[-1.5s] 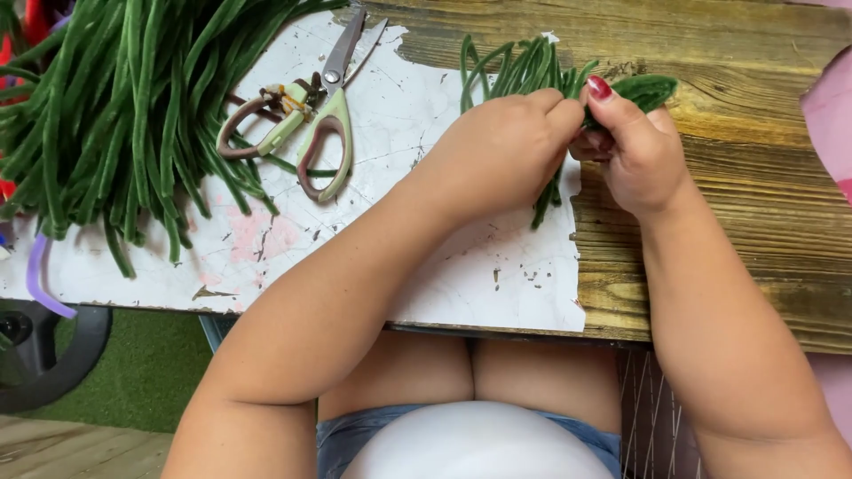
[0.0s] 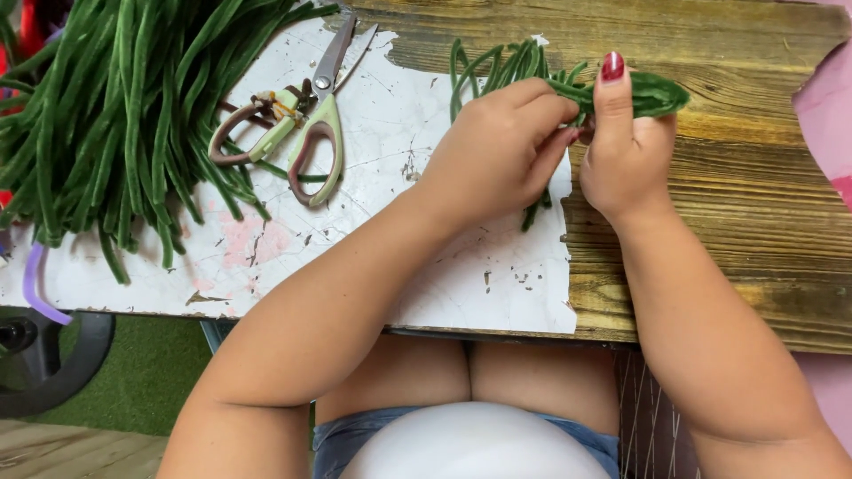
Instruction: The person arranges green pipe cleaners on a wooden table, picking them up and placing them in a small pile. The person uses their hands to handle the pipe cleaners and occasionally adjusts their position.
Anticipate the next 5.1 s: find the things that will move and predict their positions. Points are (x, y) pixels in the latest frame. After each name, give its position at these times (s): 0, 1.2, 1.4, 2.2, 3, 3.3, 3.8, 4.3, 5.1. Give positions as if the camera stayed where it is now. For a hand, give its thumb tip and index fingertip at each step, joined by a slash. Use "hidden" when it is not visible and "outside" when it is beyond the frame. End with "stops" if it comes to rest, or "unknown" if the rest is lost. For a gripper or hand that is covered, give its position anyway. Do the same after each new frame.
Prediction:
green pipe cleaner leaf: (639, 97) (606, 94) (615, 94) (628, 125) (599, 109) (627, 109) (622, 117) (614, 112) (582, 77)
left hand: (568, 130)/(572, 120) (570, 113)/(568, 79) (553, 97)/(557, 91) (579, 151)/(568, 163) (555, 145)/(532, 153) (578, 152)/(558, 162) (577, 120)/(569, 151) (568, 92)/(569, 141) (551, 79)/(515, 124)
right hand: (610, 67)/(593, 124) (582, 73)/(592, 134) (583, 70)/(583, 135) (601, 112)/(608, 163) (561, 110)/(583, 150) (588, 117)/(563, 159) (619, 97)/(594, 148) (598, 91)/(573, 138) (570, 76)/(552, 111)

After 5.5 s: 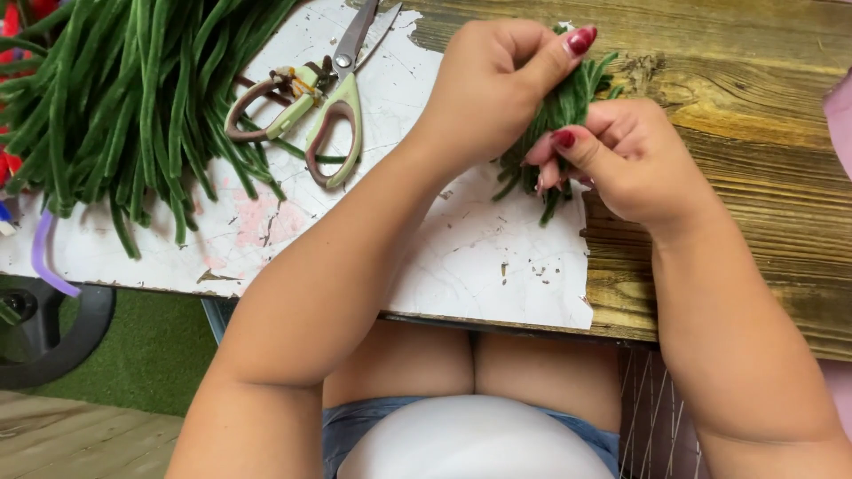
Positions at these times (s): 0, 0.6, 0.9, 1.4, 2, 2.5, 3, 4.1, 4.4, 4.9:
green pipe cleaner leaf: (708, 35) (762, 6) (689, 67) stops
green pipe cleaner leaf bundle: hidden hidden hidden (611, 50) (612, 55) (601, 62) (663, 73) (609, 88) (575, 121) (573, 92)
left hand: (594, 37)/(556, 97) (576, 57)/(523, 73) (542, 87)/(533, 102) (576, 82)/(562, 97) (573, 67)/(575, 80) (560, 79)/(591, 48) (572, 70)/(573, 68) (540, 88)/(546, 59) (521, 79)/(539, 63) (490, 44)/(535, 46)
right hand: (555, 132)/(535, 158) (715, 26)/outside (687, 39)/(710, 21) (587, 69)/(580, 90) (597, 67)/(602, 88) (583, 83)/outside (668, 73)/(664, 66) (609, 91)/(606, 74) (578, 116)/(573, 124) (581, 112)/(578, 106)

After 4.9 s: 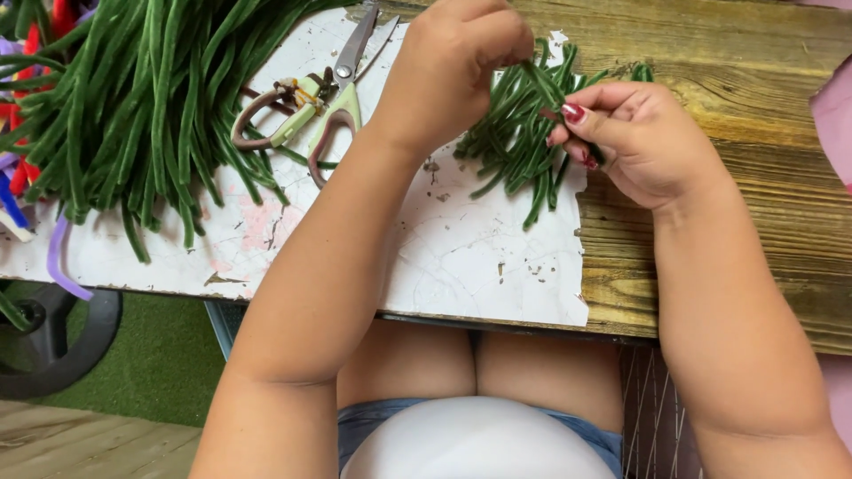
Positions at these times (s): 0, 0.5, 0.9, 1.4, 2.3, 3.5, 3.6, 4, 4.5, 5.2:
green pipe cleaner leaf bundle: (556, 101) (551, 121) (564, 113) (580, 96) (583, 91) (568, 111) (566, 112) (551, 120) (565, 110) (567, 109)
left hand: (476, 57)/(518, 59) (528, 109)/(523, 123) (542, 121)/(563, 106) (555, 115)/(540, 114) (572, 110)/(587, 81) (571, 130)/(556, 135) (568, 131)/(536, 148) (538, 113)/(514, 133) (554, 114)/(543, 121) (559, 123)/(523, 144)
right hand: (566, 120)/(563, 114) (556, 130)/(545, 134) (558, 141)/(557, 137) (563, 131)/(565, 133) (570, 124)/(570, 113) (573, 92)/(574, 94) (570, 94)/(576, 97) (563, 111)/(567, 117) (573, 99)/(581, 117) (573, 92)/(583, 106)

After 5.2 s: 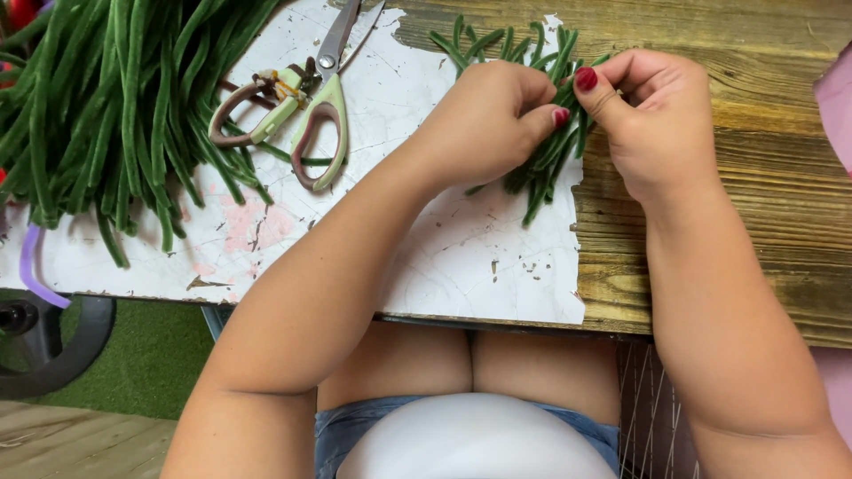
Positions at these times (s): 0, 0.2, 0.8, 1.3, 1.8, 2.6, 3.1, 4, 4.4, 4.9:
green pipe cleaner leaf bundle: (567, 93) (568, 91) (565, 84) (572, 100) (584, 94) (612, 101) (658, 74) (640, 72) (639, 59) (624, 76)
left hand: (558, 109)/(521, 131) (553, 106)/(518, 128) (545, 94)/(527, 110) (584, 119)/(542, 141) (570, 111)/(552, 152) (559, 141)/(533, 176) (584, 113)/(615, 49) (564, 86)/(599, 52) (568, 74)/(562, 80) (552, 81)/(556, 83)
right hand: (574, 75)/(584, 90) (575, 76)/(586, 87) (580, 79)/(588, 93) (580, 81)/(585, 82) (609, 40)/(621, 67) (561, 97)/(541, 160) (634, 43)/(606, 93) (608, 53)/(604, 111) (635, 35)/(627, 120) (586, 58)/(585, 120)

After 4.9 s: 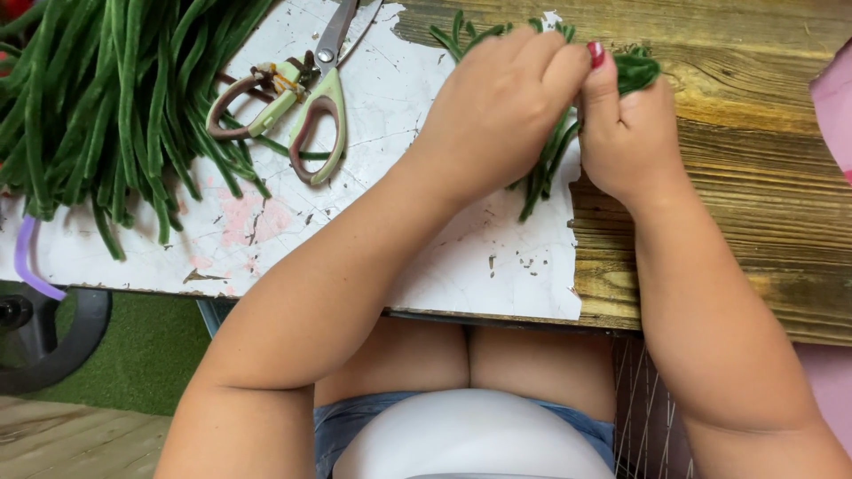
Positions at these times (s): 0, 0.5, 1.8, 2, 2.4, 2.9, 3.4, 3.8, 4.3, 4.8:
green pipe cleaner leaf bundle: (631, 73) (630, 83) (644, 68) (628, 90) (605, 111) (715, 40) (702, 84) stops
bunch of green pipe cleaner strands: hidden hidden hidden hidden hidden hidden (574, 47) (585, 67) (607, 50) (639, 51)
left hand: (558, 78)/(562, 80) (568, 105)/(562, 111) (575, 75)/(559, 101) (563, 75)/(549, 107) (557, 91)/(535, 110) (587, 96)/(538, 106) (547, 85)/(535, 95) (500, 59)/(500, 73) (585, 80)/(550, 90) (521, 199)/(492, 165)
right hand: (592, 55)/(589, 118) (604, 69)/(611, 145) (593, 56)/(586, 124) (578, 76)/(584, 133) (562, 95)/(571, 114) (756, 25)/(700, 64) (567, 71)/(561, 75) (580, 73)/(585, 71) (600, 55)/(595, 27) (639, 44)/(642, 43)

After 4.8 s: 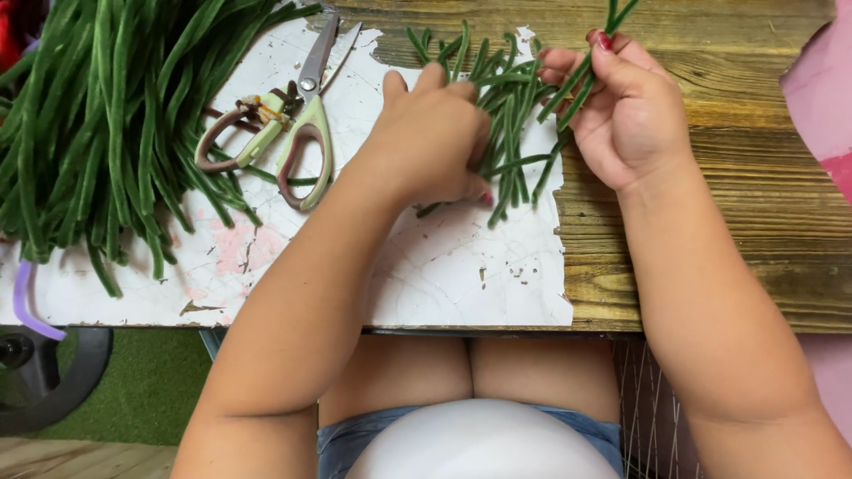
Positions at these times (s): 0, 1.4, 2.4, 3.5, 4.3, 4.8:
bunch of green pipe cleaner strands: (594, 59) (525, 70) (589, 78) (535, 118) (516, 107) (505, 148)
left hand: (494, 206)/(463, 175) (499, 69)/(504, 70) (526, 95)/(528, 89) (485, 66)/(502, 60) (492, 105)/(518, 75) (472, 147)/(472, 158)
right hand: (594, 52)/(596, 50) (513, 90)/(557, 37) (591, 110)/(585, 65) (542, 111)/(534, 103) (521, 118)/(515, 127) (511, 159)/(504, 172)

